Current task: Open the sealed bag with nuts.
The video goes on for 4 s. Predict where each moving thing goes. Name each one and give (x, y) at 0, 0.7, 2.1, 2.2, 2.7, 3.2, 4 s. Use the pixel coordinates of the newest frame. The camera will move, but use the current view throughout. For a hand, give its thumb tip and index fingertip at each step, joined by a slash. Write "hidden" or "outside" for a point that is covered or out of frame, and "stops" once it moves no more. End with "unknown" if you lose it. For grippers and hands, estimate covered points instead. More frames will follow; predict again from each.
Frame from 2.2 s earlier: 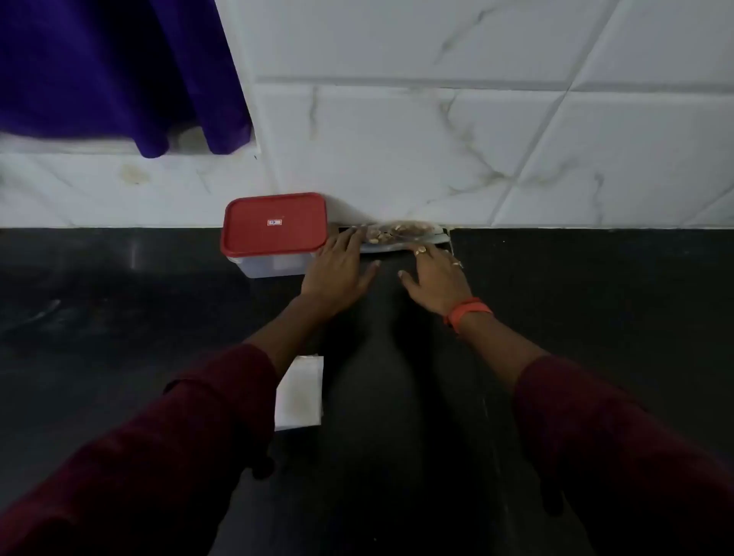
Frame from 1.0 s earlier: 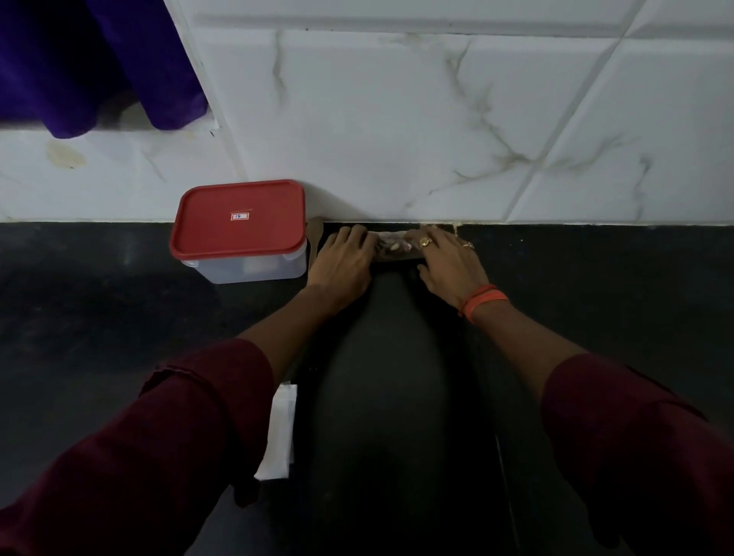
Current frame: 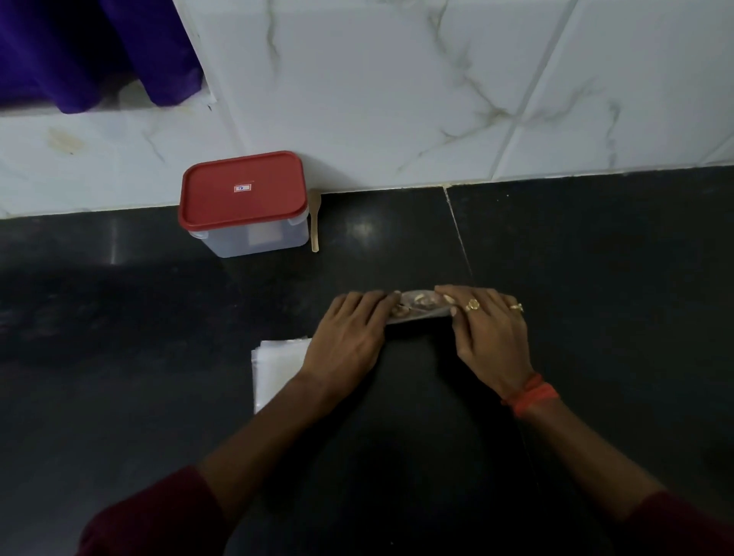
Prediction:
blue-rimmed zip bag of nuts: (417, 306) (416, 343) (427, 406) (427, 403) (432, 400) (436, 353) (425, 339)
left hand: (381, 327)/(389, 292) (393, 369)/(377, 345) (424, 462)/(411, 428) (418, 449)/(407, 426) (381, 417)/(356, 419) (392, 340)/(395, 341) (376, 317)/(383, 320)
right hand: (460, 312)/(444, 288) (450, 352)/(447, 336) (424, 454)/(423, 426) (430, 438)/(426, 425) (482, 413)/(515, 397) (471, 329)/(474, 317) (487, 303)/(466, 303)

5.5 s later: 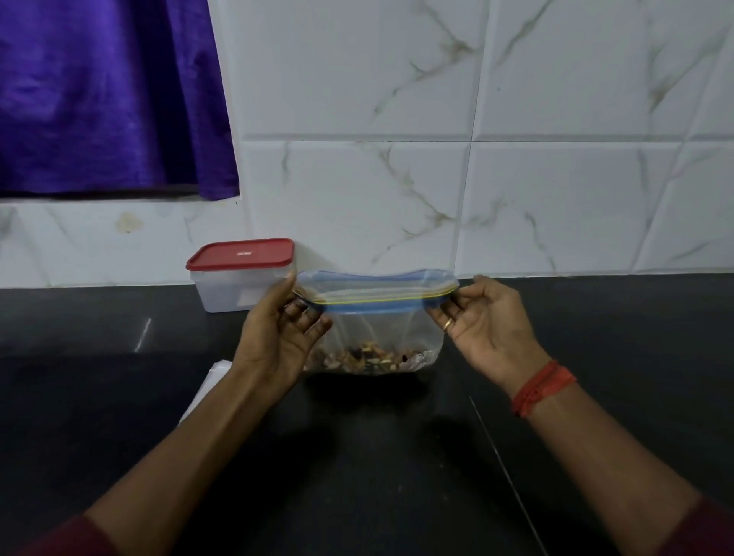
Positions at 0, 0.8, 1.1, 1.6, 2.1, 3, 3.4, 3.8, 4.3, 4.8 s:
blue-rimmed zip bag of nuts: (374, 330) (374, 347) (377, 345) (378, 345) (381, 348) (376, 329) (376, 337) (375, 330) (384, 327) (378, 337)
left hand: (302, 277)/(314, 282) (324, 327)/(343, 289) (325, 300)/(318, 293) (330, 299)/(329, 322) (320, 304)/(331, 310) (312, 305)/(311, 287) (327, 311)/(323, 327) (324, 309)/(323, 309) (321, 299)/(323, 296) (317, 312)/(330, 313)
right hand: (450, 297)/(462, 283) (427, 325)/(416, 284) (437, 294)/(445, 279) (441, 294)/(436, 307) (448, 302)/(444, 308) (447, 292)/(468, 289) (433, 297)/(453, 294) (433, 306)/(442, 294) (459, 297)/(455, 292) (437, 316)/(428, 310)

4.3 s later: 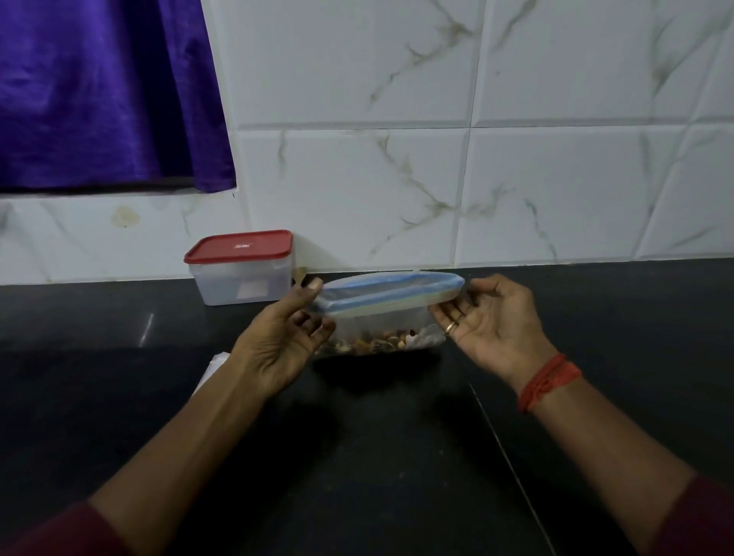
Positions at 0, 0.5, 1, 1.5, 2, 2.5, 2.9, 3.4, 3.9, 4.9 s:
blue-rimmed zip bag of nuts: (383, 316) (376, 326) (382, 325) (381, 331) (379, 338) (375, 335) (375, 330) (376, 330) (377, 341) (378, 345)
left hand: (319, 288)/(321, 286) (315, 302)/(328, 303) (336, 313)/(315, 287) (328, 311)/(328, 317) (318, 313)/(329, 315) (320, 325)/(322, 330) (312, 318)/(323, 313) (321, 331)/(333, 312) (326, 311)/(332, 326) (323, 329)/(321, 307)
right hand: (458, 285)/(454, 280) (436, 304)/(427, 298) (432, 305)/(428, 273) (417, 300)/(416, 307) (434, 295)/(437, 307) (429, 311)/(424, 313) (437, 304)/(453, 291) (440, 326)/(445, 309) (439, 298)/(428, 305) (420, 325)/(419, 301)

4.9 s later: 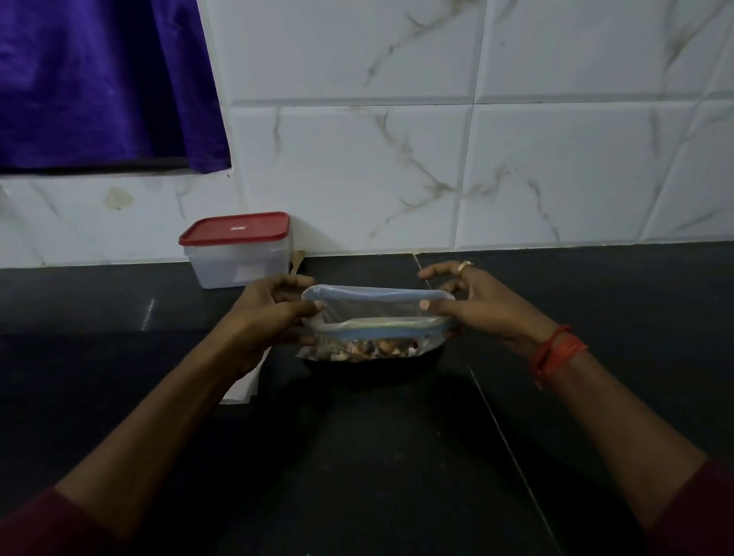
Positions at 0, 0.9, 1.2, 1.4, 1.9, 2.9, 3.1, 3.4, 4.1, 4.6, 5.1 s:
left hand: (320, 311)/(317, 289) (319, 304)/(309, 288) (312, 313)/(314, 313) (322, 310)/(320, 320) (320, 310)/(319, 318) (314, 310)/(315, 328) (319, 326)/(315, 331) (317, 327)/(324, 318) (318, 319)/(314, 300) (319, 319)/(316, 309) (331, 324)/(333, 328)
right hand: (419, 307)/(418, 283) (435, 300)/(423, 282) (424, 289)/(432, 292) (426, 287)/(427, 298) (428, 282)/(429, 311) (425, 297)/(426, 320) (430, 314)/(429, 315) (425, 306)/(422, 292) (444, 313)/(459, 274) (423, 307)/(435, 289) (411, 308)/(428, 288)

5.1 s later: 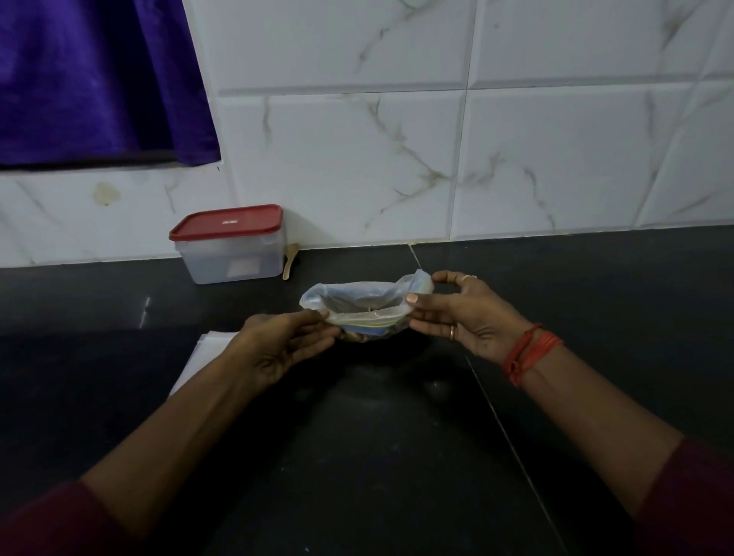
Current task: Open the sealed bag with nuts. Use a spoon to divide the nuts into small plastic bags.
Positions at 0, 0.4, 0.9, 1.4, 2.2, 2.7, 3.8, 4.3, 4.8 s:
blue-rimmed zip bag of nuts: (367, 308) (375, 308) (380, 331) (378, 320) (367, 324) stops
small wooden spoon: (289, 260) (289, 260) (289, 260) (289, 260) (289, 260) (289, 260) (308, 267) (384, 279) (388, 303)
left hand: (326, 317)/(328, 321) (325, 309)/(328, 307) (341, 327)/(333, 300) (335, 321)/(347, 279) (328, 344)/(328, 300) (245, 264)/(245, 254) (255, 261)/(242, 246) (339, 317)/(341, 311) (337, 324)/(350, 280)
right hand: (406, 299)/(424, 278) (427, 316)/(435, 291) (438, 295)/(422, 281) (424, 321)/(401, 285) (414, 336)/(395, 304) (375, 262)/(356, 260) (309, 274)/(308, 264) (398, 266)/(400, 255) (397, 306)/(392, 288)

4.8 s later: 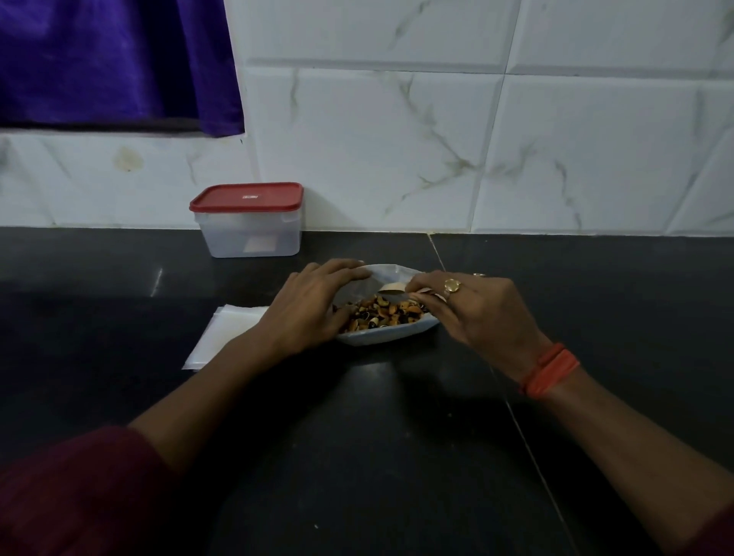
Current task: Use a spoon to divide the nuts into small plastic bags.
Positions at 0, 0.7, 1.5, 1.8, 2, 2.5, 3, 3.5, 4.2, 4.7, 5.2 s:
blue-rimmed zip bag of nuts: (384, 307) (373, 319) stops
small wooden spoon: (411, 290) (432, 283) (413, 295) (398, 305) (405, 300) hidden hidden hidden hidden hidden hidden
small clear plastic bag: hidden hidden (236, 340) (237, 339) (253, 327) (408, 276) (384, 286) (384, 281) (384, 281) (383, 304) (355, 286)
left hand: (354, 307)/(370, 265) (320, 264)/(322, 249) (253, 320)/(261, 305) (251, 315)/(254, 304) (259, 294)/(267, 292) (376, 280)/(381, 277) (388, 289)/(379, 296) (391, 289)/(382, 295) (348, 269)/(344, 247) (399, 335)/(398, 263) (375, 313)/(360, 249)
right hand: (418, 293)/(414, 275) (447, 270)/(444, 273) (413, 290)/(411, 270) (391, 319)/(381, 299) (401, 307)/(393, 291) (389, 297)/(396, 272) (390, 299)/(389, 276) (423, 288)/(398, 281) (409, 307)/(402, 263) (388, 317)/(391, 289) (427, 270)/(418, 273)

